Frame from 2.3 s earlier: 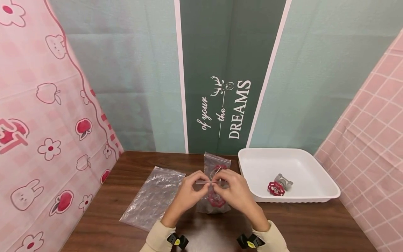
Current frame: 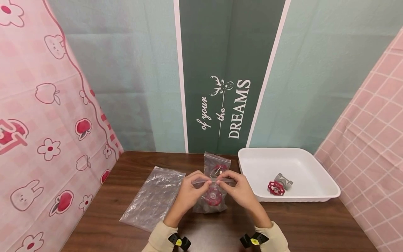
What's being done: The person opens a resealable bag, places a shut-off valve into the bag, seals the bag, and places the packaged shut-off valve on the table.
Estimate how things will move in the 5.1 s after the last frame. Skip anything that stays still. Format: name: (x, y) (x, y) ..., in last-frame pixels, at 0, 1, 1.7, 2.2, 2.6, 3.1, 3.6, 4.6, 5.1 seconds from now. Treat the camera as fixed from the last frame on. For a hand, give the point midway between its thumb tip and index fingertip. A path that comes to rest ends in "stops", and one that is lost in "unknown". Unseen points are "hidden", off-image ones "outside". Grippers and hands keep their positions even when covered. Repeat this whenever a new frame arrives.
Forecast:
left hand: (216, 184) (214, 183) (212, 182) (209, 181) (208, 181) (208, 183) (208, 182) (208, 195) (209, 197)
right hand: (221, 183) (223, 182) (223, 182) (224, 183) (223, 182) (224, 182) (224, 182) (222, 181) (214, 200)

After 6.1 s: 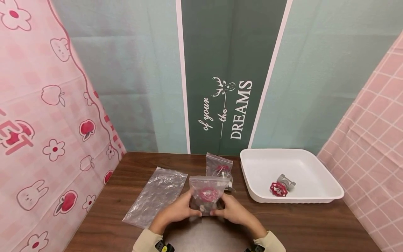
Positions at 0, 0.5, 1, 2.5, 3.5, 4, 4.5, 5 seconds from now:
clear zip bag containing a red-handled valve: (207, 195) (207, 194) (202, 188) (194, 170) stops
left hand: (208, 204) (207, 203) (202, 198) (191, 176) (190, 177) (187, 178) (176, 179) (159, 177)
right hand: (212, 206) (211, 204) (207, 198) (201, 177) (201, 179) (202, 181) (204, 186) (188, 200)

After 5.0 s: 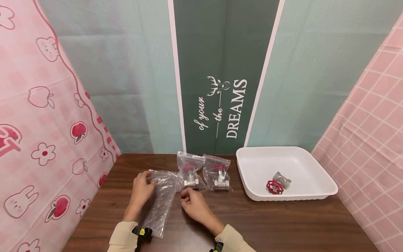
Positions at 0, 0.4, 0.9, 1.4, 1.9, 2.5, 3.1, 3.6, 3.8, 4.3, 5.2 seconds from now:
clear resealable plastic bag: (154, 202) (159, 206) (156, 206) (153, 210) (154, 214) (168, 212) (190, 209) (202, 206) (208, 206) (210, 204) (219, 206)
left hand: (154, 179) (148, 181) (149, 182) (150, 184) (150, 187) (163, 186) (182, 185) (194, 185) (197, 186) (198, 186) (206, 184)
right hand: (185, 201) (182, 199) (181, 199) (180, 198) (177, 199) (187, 192) (208, 186) (222, 181) (225, 177) (228, 170) (218, 177)

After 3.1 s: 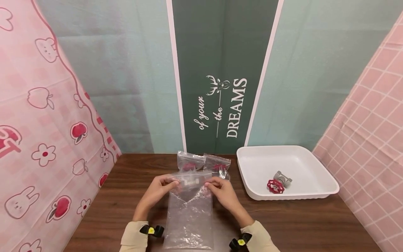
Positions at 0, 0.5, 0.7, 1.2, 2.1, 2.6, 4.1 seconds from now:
clear resealable plastic bag: (190, 209) (202, 206) (208, 205) (210, 204) (219, 206) (221, 209) (216, 203)
left hand: (182, 185) (194, 185) (197, 186) (198, 186) (206, 183) (209, 181) (197, 182)
right hand: (208, 186) (222, 180) (225, 176) (229, 170) (218, 176) (214, 182) (224, 183)

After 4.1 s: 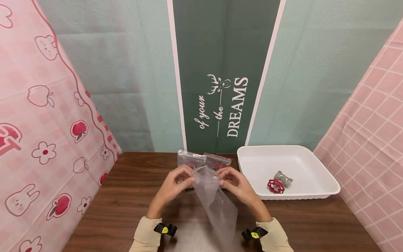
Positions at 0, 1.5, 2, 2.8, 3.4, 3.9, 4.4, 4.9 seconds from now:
left hand: (197, 181) (209, 184) (202, 184) (205, 189) stops
right hand: (224, 182) (225, 185) (231, 184) (238, 179) (274, 168) (285, 170) stops

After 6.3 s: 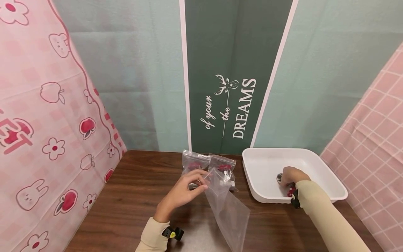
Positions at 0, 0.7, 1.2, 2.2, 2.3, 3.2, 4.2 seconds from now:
clear resealable plastic bag: (228, 207) (218, 198) (209, 189) (218, 197) (219, 198) (228, 211) (228, 215)
metal shut-off valve with red handwheel: hidden (283, 179) (276, 172) (264, 161) (263, 160) (234, 171) (227, 187)
left hand: (211, 190) (202, 183) (195, 178) (208, 181) (208, 181) (216, 189) (218, 189)

